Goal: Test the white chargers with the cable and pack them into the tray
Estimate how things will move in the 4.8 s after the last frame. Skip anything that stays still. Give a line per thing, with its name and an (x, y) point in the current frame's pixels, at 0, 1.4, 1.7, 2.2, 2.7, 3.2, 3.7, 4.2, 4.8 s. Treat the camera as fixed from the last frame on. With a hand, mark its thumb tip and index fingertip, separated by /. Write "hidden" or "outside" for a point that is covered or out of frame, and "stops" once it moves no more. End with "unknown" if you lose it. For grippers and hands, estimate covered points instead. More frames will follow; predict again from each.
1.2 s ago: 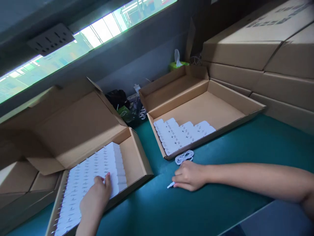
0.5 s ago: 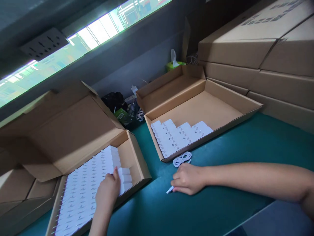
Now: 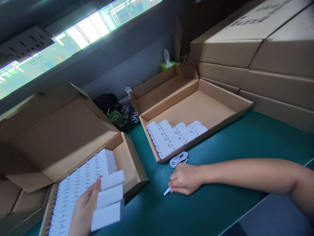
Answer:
white coiled USB cable: (179, 159) (179, 163) (180, 162) (181, 164) (181, 165) (179, 165) (181, 166) (179, 167) (180, 172)
row of three white chargers: (109, 199) (158, 216) (159, 215) (159, 216) (161, 218) (161, 222) (160, 218) stops
left hand: (106, 176)/(105, 189) (161, 226)/(153, 188) (163, 228)/(156, 191) (164, 227)/(156, 191) (165, 231)/(158, 192) (164, 232)/(159, 192) (163, 228)/(158, 192) (162, 229)/(158, 191) (162, 225)/(159, 190)
right hand: (173, 193)/(175, 188) (163, 198)/(167, 194) (163, 195)/(165, 190) (161, 197)/(163, 194) (163, 197)/(166, 193) (169, 205)/(169, 201) (167, 210)/(169, 204) (173, 219)/(176, 212) (176, 226)/(175, 220)

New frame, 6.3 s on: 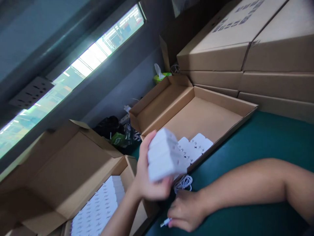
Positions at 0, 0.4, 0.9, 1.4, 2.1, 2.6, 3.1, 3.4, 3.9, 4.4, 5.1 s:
white coiled USB cable: (183, 184) (181, 185) (181, 185) (180, 185) (181, 184) (184, 185) (186, 188) stops
row of three white chargers: (164, 156) (174, 122) (169, 124) (166, 133) (163, 139) (158, 140) (158, 149) stops
row of three white chargers: hidden hidden hidden hidden hidden hidden (120, 202) (121, 201) (123, 203) outside outside
left hand: (165, 172)/(150, 134) (180, 133)/(173, 119) (176, 130)/(174, 128) (169, 129)/(168, 133) (164, 131)/(159, 141) (157, 140)/(154, 137) (112, 201)/(107, 208) (114, 196)/(109, 199) (113, 202)/(112, 203) outside outside/(162, 227)
right hand: (171, 228)/(174, 220) (177, 222)/(181, 217) (175, 223)/(178, 218) (177, 226)/(181, 217) (178, 221)/(182, 216) (176, 232)/(177, 223) (177, 232)/(181, 229) (177, 234)/(181, 229) outside/(182, 231) (171, 221)/(178, 220) (176, 230)/(176, 226)

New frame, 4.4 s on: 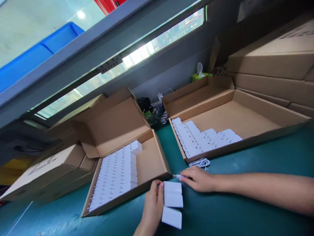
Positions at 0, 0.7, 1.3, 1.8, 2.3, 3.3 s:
row of three white chargers: (173, 202) (174, 199) (179, 205) (179, 205) (180, 206) (180, 203)
left hand: (162, 183)/(164, 186) (175, 218)/(173, 178) (178, 217)/(176, 180) (179, 216)/(177, 180) (179, 216)/(177, 182) (179, 212)/(178, 182)
right hand: (181, 178)/(185, 183) (183, 184)/(182, 185) (186, 189)/(187, 187) (184, 185)/(186, 185) (184, 189)/(183, 187) (189, 202)/(188, 198)

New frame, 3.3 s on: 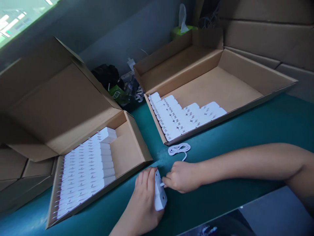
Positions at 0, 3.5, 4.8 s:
white coiled USB cable: (179, 149) hidden (173, 147)
row of three white chargers: (160, 192) (178, 95) hidden
left hand: (160, 200)/(158, 171) (189, 90)/(183, 94) (103, 142)/(103, 129)

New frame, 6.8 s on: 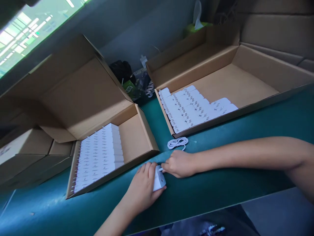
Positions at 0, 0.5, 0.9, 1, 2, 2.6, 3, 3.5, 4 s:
white coiled USB cable: (178, 143) (182, 144) (183, 145) (182, 145) (178, 150) (169, 150) (170, 150) (171, 150) (175, 150)
pair of white chargers: (158, 179) (160, 179) (160, 179) (159, 179) hidden (171, 78) (171, 83) (172, 88) (170, 86)
right hand: (166, 171)/(167, 169) (172, 179)/(175, 176) (171, 182)/(172, 179) (170, 183)/(172, 179) (180, 170)/(183, 167) (183, 164)/(189, 160) (182, 164)/(189, 161) (184, 167)/(184, 164) (183, 172)/(184, 167)

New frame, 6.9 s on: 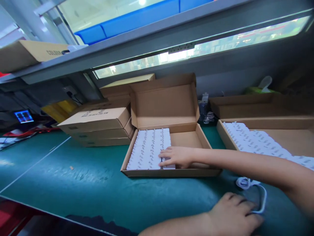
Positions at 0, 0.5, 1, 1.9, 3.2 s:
white coiled USB cable: (247, 183) (251, 184) (243, 182) (236, 175) (203, 180)
row of three white chargers: (168, 160) (185, 160) (181, 155) (287, 202) (298, 214)
left hand: outside/(262, 218) (261, 231)/(257, 219) (248, 219)/(253, 214) (234, 175)/(229, 175) (276, 192)/(275, 193)
right hand: (174, 168)/(161, 166) (191, 168)/(178, 163) (185, 167)/(170, 144) (306, 230)/(290, 174) outside/(280, 184)

